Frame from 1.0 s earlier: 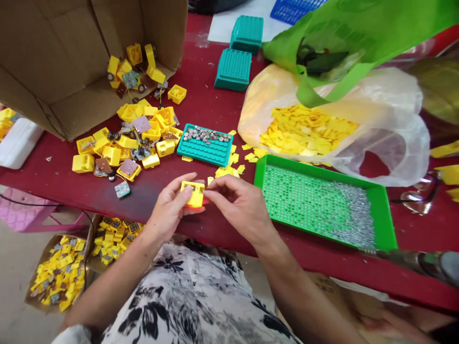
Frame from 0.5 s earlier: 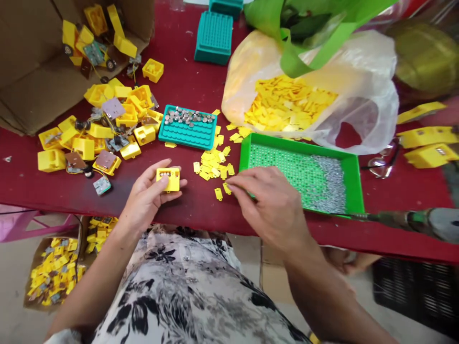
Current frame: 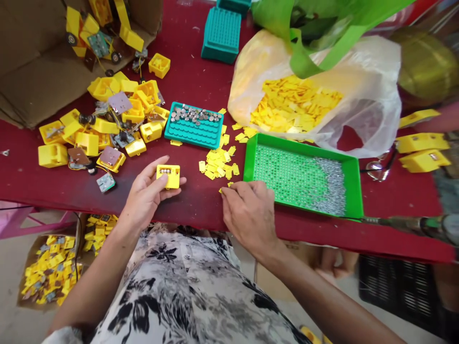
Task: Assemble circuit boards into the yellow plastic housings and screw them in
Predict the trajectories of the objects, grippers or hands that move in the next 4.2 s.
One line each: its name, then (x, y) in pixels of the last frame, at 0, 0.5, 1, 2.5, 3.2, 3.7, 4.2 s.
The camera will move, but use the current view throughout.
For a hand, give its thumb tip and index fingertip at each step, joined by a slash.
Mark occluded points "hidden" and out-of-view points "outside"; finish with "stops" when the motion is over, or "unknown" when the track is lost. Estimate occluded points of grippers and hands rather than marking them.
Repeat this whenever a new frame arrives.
yellow plastic housing with batteries: (169, 176) (170, 178) (173, 180) (181, 188) (168, 175) (204, 178) (218, 182)
small yellow battery cover: (222, 190) (220, 178) (180, 179) (181, 183) (168, 169) (205, 172) (218, 176)
left hand: (171, 174)/(169, 158) (172, 175)/(170, 160) (180, 183)/(174, 162) (188, 189)/(187, 176) (173, 174)/(167, 160) (218, 175)/(206, 165) (228, 180)/(217, 171)
right hand: (224, 193)/(222, 195) (223, 179)/(215, 182) (182, 175)/(186, 176) (183, 181)/(183, 177) (227, 184)/(218, 171) unknown

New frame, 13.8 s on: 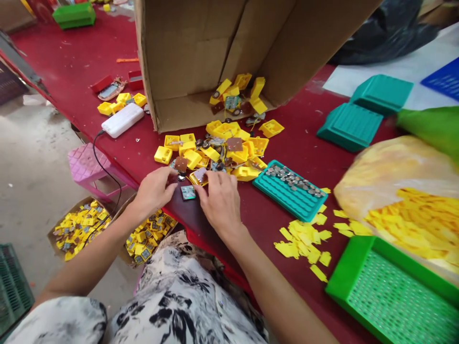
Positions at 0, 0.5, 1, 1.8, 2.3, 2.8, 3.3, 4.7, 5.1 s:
yellow plastic housing with wired speaker: (199, 178) (213, 198) (235, 200) (258, 214) (277, 231) (248, 251) (220, 238) (238, 228) (259, 258)
small gray-green circuit board: (188, 192) (188, 192) (188, 192) (234, 214) (247, 218) (240, 225) (233, 230) (248, 217) (271, 231)
yellow plastic housing with wires: (192, 159) (205, 173) (217, 175) (230, 190) (227, 189) stops
left hand: (173, 184)/(178, 178) (189, 190)/(192, 176) (206, 163)/(207, 163) (230, 202)/(241, 185) (248, 175)/(262, 164) (248, 259)/(244, 251) (221, 237)/(219, 229) (236, 225)/(242, 219) (250, 240)/(264, 248)
right hand: (197, 182)/(201, 177) (210, 200)/(218, 190) (232, 204)/(241, 190) (260, 215)/(267, 202) (279, 230)/(288, 224) (249, 267)/(249, 258) (256, 216)/(245, 213) (273, 242)/(271, 241) (291, 248)/(295, 246)

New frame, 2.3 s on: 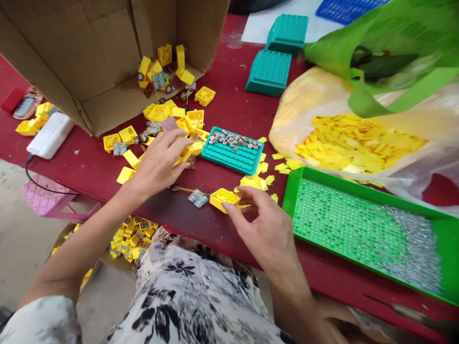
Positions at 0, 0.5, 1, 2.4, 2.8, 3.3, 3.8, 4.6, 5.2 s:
yellow plastic housing with wired speaker: (224, 200) (204, 229) (182, 227) (192, 212) (213, 232) (209, 230) (212, 230) (205, 223) (199, 229)
small gray-green circuit board: (198, 199) (195, 206) (193, 213) (200, 196) (216, 203) (205, 201) (215, 203) (214, 200) (211, 206)
left hand: (186, 159)/(193, 144) (203, 238)/(206, 228) (180, 226)/(182, 216) (190, 209)/(196, 201) (203, 219)/(218, 220) (211, 216)/(213, 212) (214, 219)/(219, 214) (228, 230)/(212, 214) (217, 223)/(211, 217)
right hand: (224, 199)/(234, 189) (209, 243)/(209, 234) (206, 193)/(198, 193) (221, 212)/(220, 212) (233, 213)/(234, 211) (222, 233)/(219, 233) (228, 241)/(222, 246) (248, 220)/(245, 211) (213, 208)/(218, 209)

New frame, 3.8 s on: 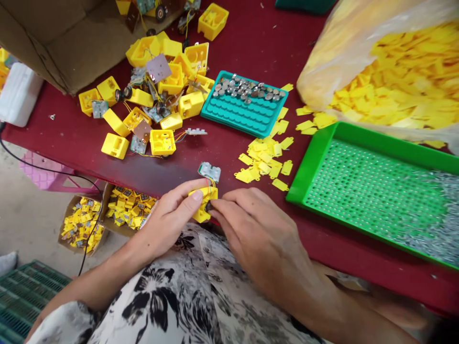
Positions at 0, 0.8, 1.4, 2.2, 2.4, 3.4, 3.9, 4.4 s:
yellow plastic housing with wired speaker: (203, 203) (195, 195) (190, 202) (189, 217) (193, 216) (196, 216) (199, 210) (223, 188)
small gray-green circuit board: (209, 172) (207, 168) (203, 175) (183, 239) (181, 236) (195, 218) (199, 211) (223, 188)
left hand: (205, 190)/(213, 184) (221, 202)/(204, 185) (209, 194)/(204, 188) (200, 223)/(206, 201) (201, 221)/(208, 200) (201, 225)/(206, 196) (205, 208)/(206, 188) (238, 188)/(231, 168)
right hand: (221, 213)/(214, 218) (247, 189)/(245, 179) (205, 177)/(210, 178) (208, 256)/(185, 243) (208, 255)/(186, 239) (207, 222)/(198, 217) (221, 216)/(222, 201) unknown

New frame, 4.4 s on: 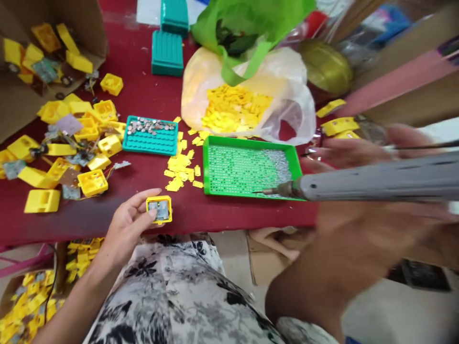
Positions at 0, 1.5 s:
gray electric screwdriver: (377, 183) (352, 165)
yellow plastic housing with wired speaker: (159, 209) (180, 202)
small gray-green circuit board: (159, 209) (180, 202)
left hand: (165, 206)/(162, 191) (186, 198)/(179, 185)
right hand: (414, 199)/(351, 122) (294, 169)/(281, 150)

